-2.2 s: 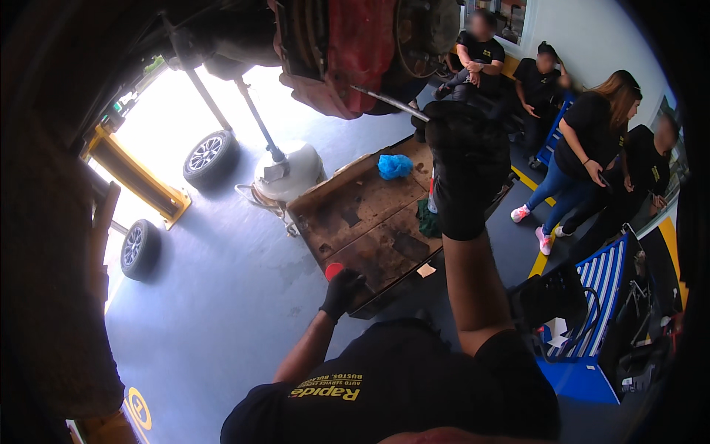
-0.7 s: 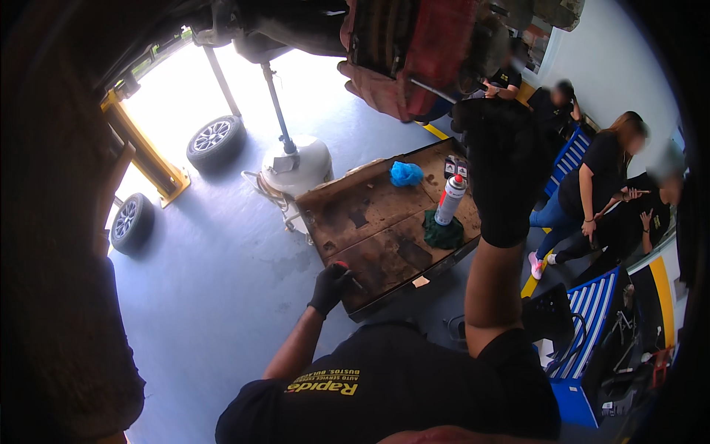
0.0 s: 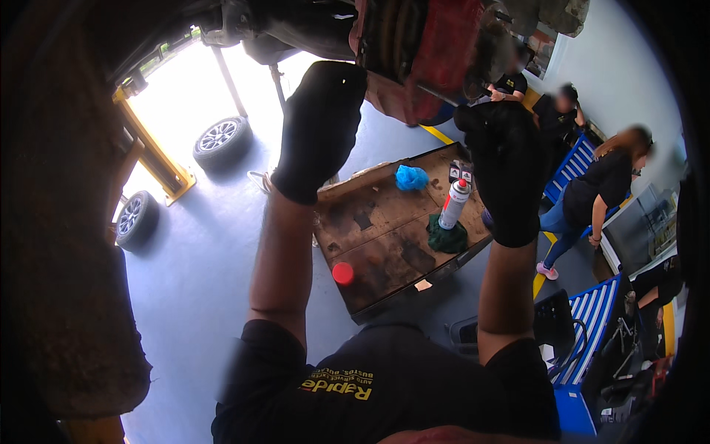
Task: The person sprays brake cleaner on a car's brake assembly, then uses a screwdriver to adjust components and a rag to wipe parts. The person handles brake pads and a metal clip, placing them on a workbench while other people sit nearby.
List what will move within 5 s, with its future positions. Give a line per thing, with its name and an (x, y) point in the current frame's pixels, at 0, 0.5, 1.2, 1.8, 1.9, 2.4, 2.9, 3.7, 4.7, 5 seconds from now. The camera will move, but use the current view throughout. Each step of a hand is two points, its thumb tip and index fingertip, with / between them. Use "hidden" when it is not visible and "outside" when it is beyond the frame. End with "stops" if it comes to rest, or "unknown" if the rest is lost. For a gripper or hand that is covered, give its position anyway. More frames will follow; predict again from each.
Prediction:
left hand: (347, 96)/(362, 85) (397, 48)/(394, 49) (347, 38)/(356, 38) (395, 68)/(391, 37) (396, 86)/(397, 49) outside outside (406, 0)/outside (289, 75)/(300, 75) (350, 224)/(359, 210)
right hand: (463, 119)/(467, 107) (467, 112)/(468, 110) (454, 110)/(466, 116) (396, 171)/(423, 88) (395, 168)/(430, 73) outside outside (521, 6)/(512, 9) unknown

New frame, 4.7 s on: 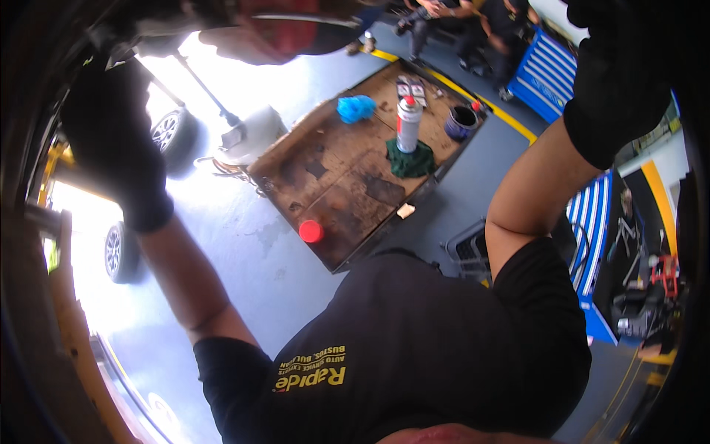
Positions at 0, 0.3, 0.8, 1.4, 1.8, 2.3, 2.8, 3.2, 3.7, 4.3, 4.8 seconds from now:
metal brake spring clip: hidden hidden hidden hidden hidden hidden (291, 306) (370, 205) (393, 181) (359, 181) (336, 212)
left hand: (140, 78)/(158, 69) (299, 184)/(308, 163) (386, 187)/(394, 173) (245, 356)/(225, 356) unknown

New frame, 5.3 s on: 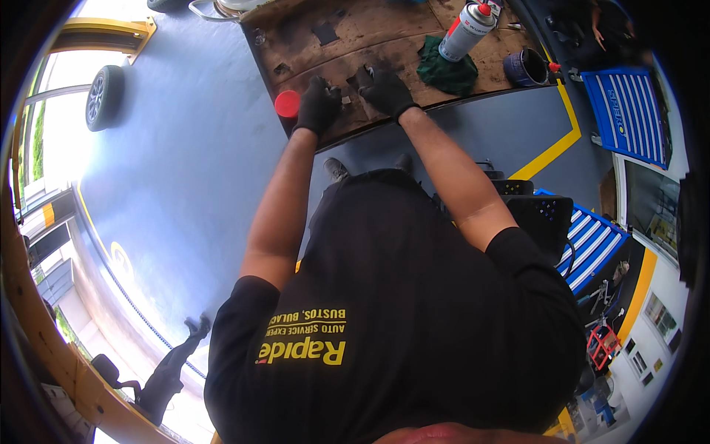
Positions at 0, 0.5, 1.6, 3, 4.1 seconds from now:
metal brake spring clip: (332, 89) (333, 90) (345, 81) (343, 74) hidden
dark brake pad: (361, 80) (355, 90) (380, 84) (368, 88) (353, 91)
left hand: (336, 88)/(324, 85) (333, 87)/(322, 86) (352, 84)/(345, 82) (343, 78)/(345, 69) (344, 73)/(342, 67)
right hand: (359, 87)/(367, 76) (346, 90)/(359, 86) (379, 95)/(375, 83) (375, 90)/(368, 83) (354, 93)/(350, 91)

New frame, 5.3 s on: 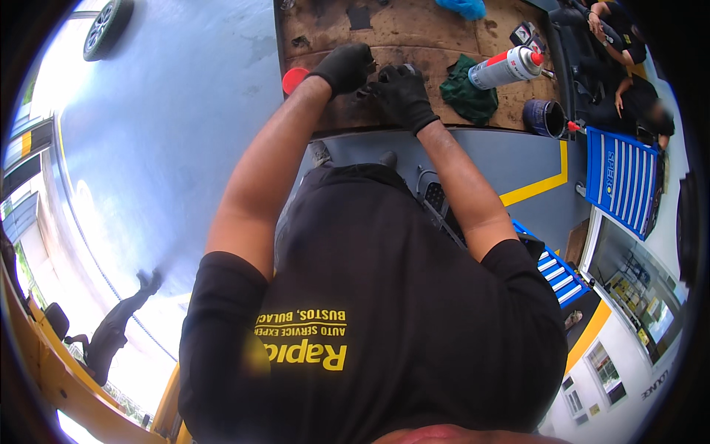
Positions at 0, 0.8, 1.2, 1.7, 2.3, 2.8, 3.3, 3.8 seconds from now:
metal brake spring clip: (372, 72) (366, 71) (387, 54) (376, 96) (390, 77) (409, 73) hidden hidden
dark brake pad: (374, 89) (391, 84) (403, 81) (429, 91) (400, 85) (415, 83) (399, 87) (399, 86)
left hand: (367, 69)/(366, 63) (367, 71)/(365, 62) (389, 61)/(385, 43) (374, 111)/(372, 94) (383, 82)/(384, 76) (402, 75)/(403, 66) (398, 68)/(398, 60) (398, 67)/(397, 59)
right hand: (375, 94)/(372, 89) (398, 86)/(391, 83) (414, 81)/(409, 64) (420, 97)/(417, 84) (393, 86)/(392, 74) (421, 89)/(418, 84) (404, 90)/(394, 75) (406, 89)/(398, 80)

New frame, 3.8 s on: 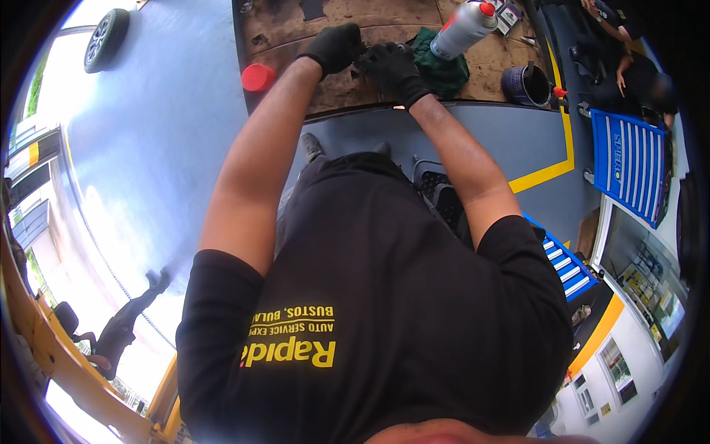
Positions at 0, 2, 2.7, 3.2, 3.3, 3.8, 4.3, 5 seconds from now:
metal brake spring clip: hidden hidden (372, 77) (358, 94) (355, 95) (349, 98) (355, 100) (346, 90)
dark brake pad: (363, 67) (387, 66) stops
flat metal grease applicator blade: hidden hidden hidden hidden hidden hidden (526, 80) (543, 97)
left hand: (359, 48)/(357, 40) (333, 73)/(331, 70) (348, 84)/(352, 86) (352, 107)/(343, 100) (351, 106)/(342, 101) (346, 108)/(338, 106) (341, 114)/(339, 108) (361, 118)/(360, 95)

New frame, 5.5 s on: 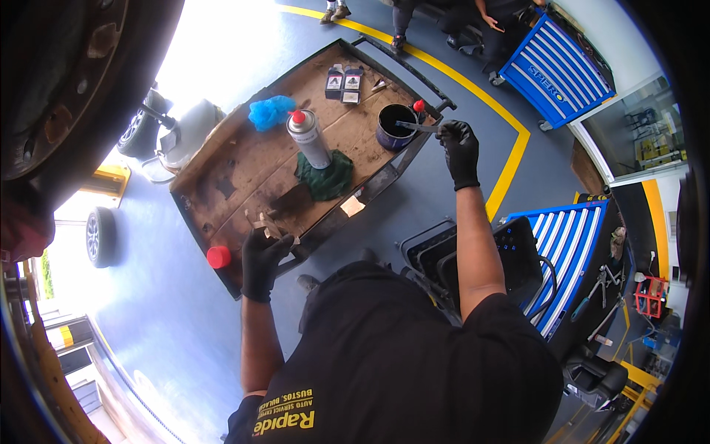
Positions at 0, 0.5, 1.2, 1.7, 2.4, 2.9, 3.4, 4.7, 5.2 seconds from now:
metal brake spring clip: (267, 226) (260, 240) (253, 250) (233, 266) (249, 274) (257, 279) (250, 280) (244, 311) (246, 306)
flat metal grease applicator blade: (422, 128) (410, 124) (383, 193) (353, 266) (340, 287) (346, 286) (340, 282) (254, 250) (267, 247)
left hand: (289, 238)/(279, 218) (278, 244)/(267, 226) (284, 251)/(244, 205) (268, 291)/(234, 224) (267, 310)/(226, 231) (270, 315)/(233, 233) (265, 312)/(227, 238) (231, 281)/(174, 260) (229, 284)/(182, 255)
right hand: (441, 130)/(441, 126) (427, 117)/(426, 115) (430, 180)/(430, 169) (417, 234)/(429, 234) (380, 280)/(376, 249) (409, 296)/(375, 249) (406, 294)/(379, 261) (308, 218)/(288, 186) (321, 217)/(320, 177)

